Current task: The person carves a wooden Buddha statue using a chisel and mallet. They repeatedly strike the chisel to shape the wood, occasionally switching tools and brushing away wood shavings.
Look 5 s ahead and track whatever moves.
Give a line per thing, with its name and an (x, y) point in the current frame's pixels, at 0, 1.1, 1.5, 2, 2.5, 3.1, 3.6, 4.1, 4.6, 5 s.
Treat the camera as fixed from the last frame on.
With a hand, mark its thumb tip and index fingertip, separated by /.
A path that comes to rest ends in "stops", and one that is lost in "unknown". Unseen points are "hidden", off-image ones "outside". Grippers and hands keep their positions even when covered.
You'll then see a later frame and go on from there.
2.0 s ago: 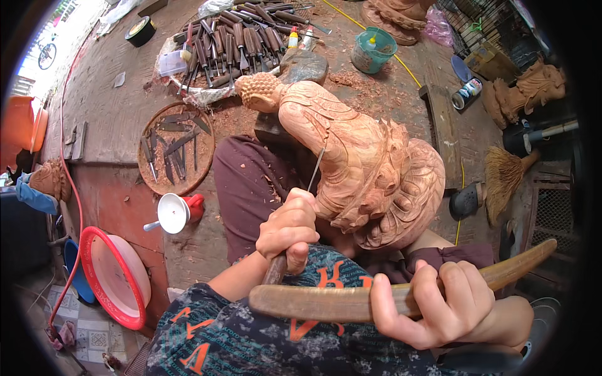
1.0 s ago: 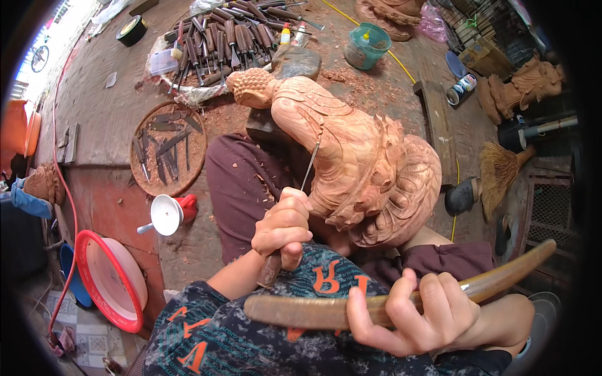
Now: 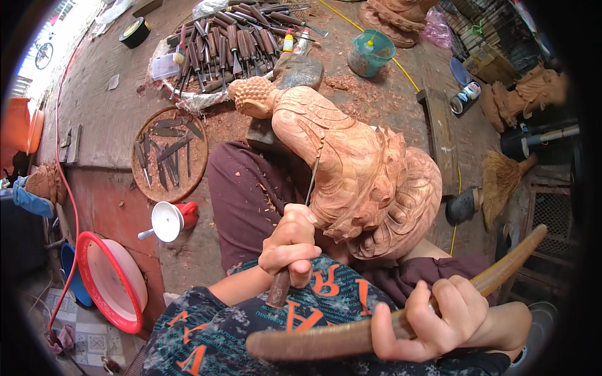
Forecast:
long flat wooden mallet: (409, 322) (420, 312) (426, 319) (434, 295) (443, 288) (474, 303) (505, 292) (452, 264) (421, 306) (416, 312)
thin chisel with wooden handle: (300, 226) (305, 225) (310, 228) (323, 226) (340, 224) (356, 216) (365, 208) (357, 248) (315, 235) (307, 230)
left hand: (306, 276)/(316, 253) (332, 288)/(328, 258) (345, 285)/(338, 256) (359, 289)/(358, 253) (385, 281)/(376, 259) (419, 264)/(400, 239) (434, 245)/(412, 223) (384, 257)/(371, 204) (344, 292)/(331, 282) (342, 291)/(325, 270)
right hand: (410, 295)/(387, 300) (434, 278)/(402, 300) (447, 264)/(420, 280) (455, 263)/(442, 275) (461, 256)/(461, 256) (479, 244)/(490, 247) (481, 246)/(502, 243) (459, 248)/(477, 227) (412, 294)/(409, 292) (412, 295)/(410, 297)

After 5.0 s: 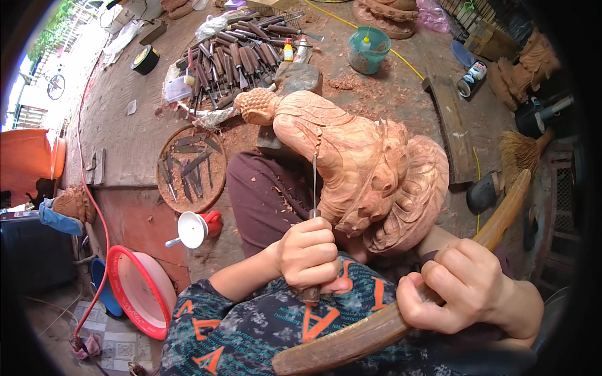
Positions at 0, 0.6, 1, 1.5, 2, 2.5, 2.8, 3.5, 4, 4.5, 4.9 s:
long flat wooden mallet: (421, 303) (427, 305) (429, 300) (436, 305) (428, 293) (423, 292) (420, 303) (430, 304) (436, 284) (441, 275) (444, 279)
thin chisel with wooden handle: (313, 226) (314, 223) (315, 224) (317, 223) (307, 221) (278, 221) (302, 221) (304, 216) (325, 223) (313, 221) (306, 212)
left hand: (350, 284)/(333, 264) (346, 281)/(333, 259) (354, 273)/(330, 261) (355, 272)/(324, 261) (345, 276)/(310, 260) (323, 291)/(302, 268) (328, 290)/(318, 261) (338, 275)/(324, 252) (361, 265)/(333, 255) (356, 262)/(337, 247) (353, 255)/(329, 239)
right hand: (418, 285)/(414, 286) (434, 257)/(411, 283) (446, 251)/(415, 276) (446, 262)/(420, 282) (457, 253)/(426, 277) (452, 250)/(418, 267) (442, 260)/(406, 281) (454, 249)/(426, 276) (453, 253)/(441, 255) (454, 230)/(430, 254) (452, 230)/(429, 255)

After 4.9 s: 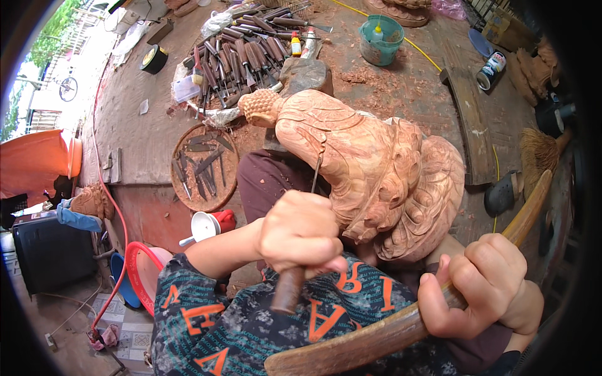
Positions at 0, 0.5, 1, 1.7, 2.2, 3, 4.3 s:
long flat wooden mallet: (437, 308) (435, 275) (444, 279) (423, 250) (428, 235) (425, 242) (432, 233)
thin chisel with wooden handle: (304, 226) (320, 236) (302, 231) (216, 230) hidden hidden hidden
left hand: (350, 271)/(326, 253) (345, 261)/(339, 253) (355, 254)/(339, 240) (223, 275)/(229, 204) (144, 339)/(276, 196) (69, 314)/(87, 349) (255, 70)/(258, 68)
right hand: (456, 255)/(425, 284) (436, 253)/(431, 257) (442, 232)/(434, 253) (436, 229)/(430, 228) (430, 233)/(425, 221) (427, 235)/(422, 223) (430, 239)/(426, 216)

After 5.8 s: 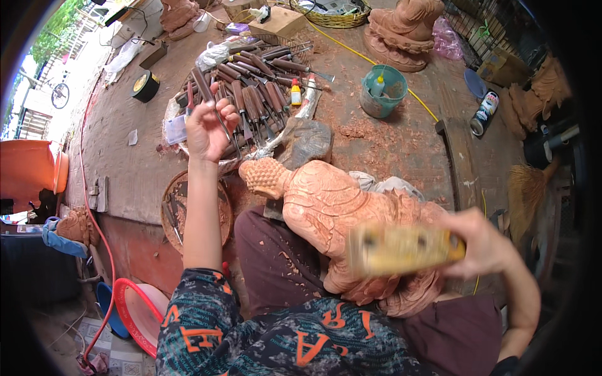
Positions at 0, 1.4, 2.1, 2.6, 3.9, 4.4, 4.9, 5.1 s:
long flat wooden mallet: (428, 246) (406, 82) (298, 50) (439, 84) hidden (321, 66) (419, 103) (413, 103)
dark-bladed gouge with wooden handle: (216, 111) (250, 179) (255, 181) hidden (261, 175) (287, 189) (262, 179) (264, 183)
left hand: (210, 95)/(222, 85) (186, 148)/(217, 121) (203, 145)/(239, 141) unknown
right hand: (439, 269)/(433, 238) (332, 70)/(297, 26) (354, 58)/(305, 43) (351, 61)/(304, 42) (344, 53)/(300, 32) (343, 54)/(299, 32) (357, 69)/(311, 41) (354, 70)/(308, 42)

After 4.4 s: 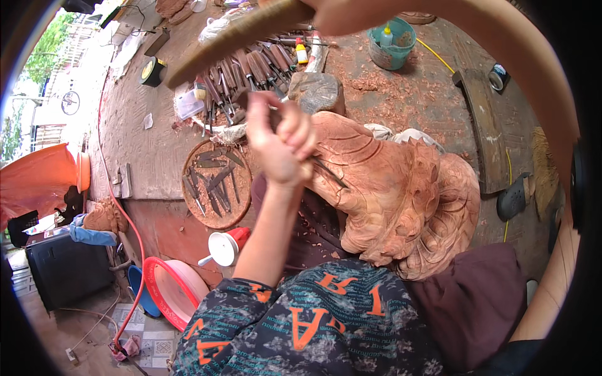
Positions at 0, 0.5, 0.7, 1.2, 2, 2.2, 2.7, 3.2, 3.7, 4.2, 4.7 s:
long flat wooden mallet: (306, 9) (418, 34) (411, 34) (268, 11) (336, 17) (358, 12) (435, 29) (442, 27) (434, 26) (441, 26) (462, 128)
dark-bladed gouge with wooden handle: (293, 139) (266, 131) (267, 133) (270, 134) (280, 150) (243, 126) (245, 132) (249, 131) (253, 129) (255, 130) (258, 131)
left hand: (241, 94)/(274, 98) (201, 91)/(235, 83) (205, 97)/(242, 91) (213, 94)/(245, 94) (241, 86)/(270, 85) (204, 81)/(240, 78) (183, 95)/(218, 86) (192, 91)/(225, 95) (198, 87)/(231, 96) (200, 87)/(231, 96) (204, 89)/(235, 98)
right hand: outside (340, 4)/outside (335, 5)/outside (330, 11)/outside (373, 31)/(335, 22) (391, 27)/(345, 16) (369, 21)/(320, 10) (363, 14)/(313, 4) (354, 20)/(307, 12) (353, 19)/(307, 11) (349, 17)/(308, 11)

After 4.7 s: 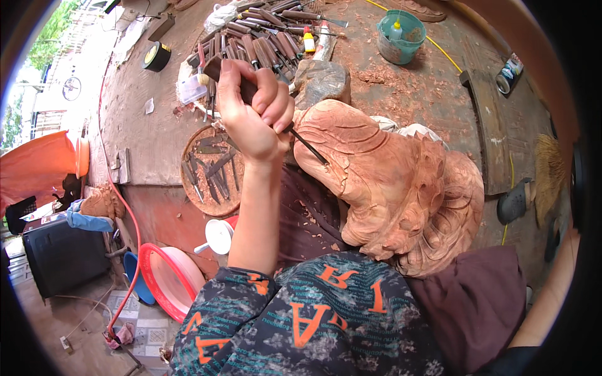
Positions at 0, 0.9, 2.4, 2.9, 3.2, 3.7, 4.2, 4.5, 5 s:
long flat wooden mallet: (484, 126) (446, 269) (461, 295) (474, 293) (481, 311) (482, 307) (482, 293) (471, 275) (478, 289)
dark-bladed gouge with wooden handle: (269, 111) (357, 231) (353, 253) (370, 241) (375, 234) (377, 230) (381, 224) (381, 220) (377, 225)
left hand: (215, 64)/(248, 75) (382, 287)/(375, 285) (407, 272)/(392, 261) (427, 265)/(411, 252) (433, 263)/(412, 250) (437, 258)/(414, 246) (443, 251)/(422, 241) (442, 238)/(425, 234) (438, 254)/(421, 247)
right hand: (376, 1)/outside (458, 261)/(469, 234) (481, 250)/(476, 269) (482, 249)/(488, 259) (480, 255)/(492, 263) (485, 245)/(494, 252) (482, 241)/(492, 246) (482, 238)/(489, 237) (481, 238)/(489, 244)

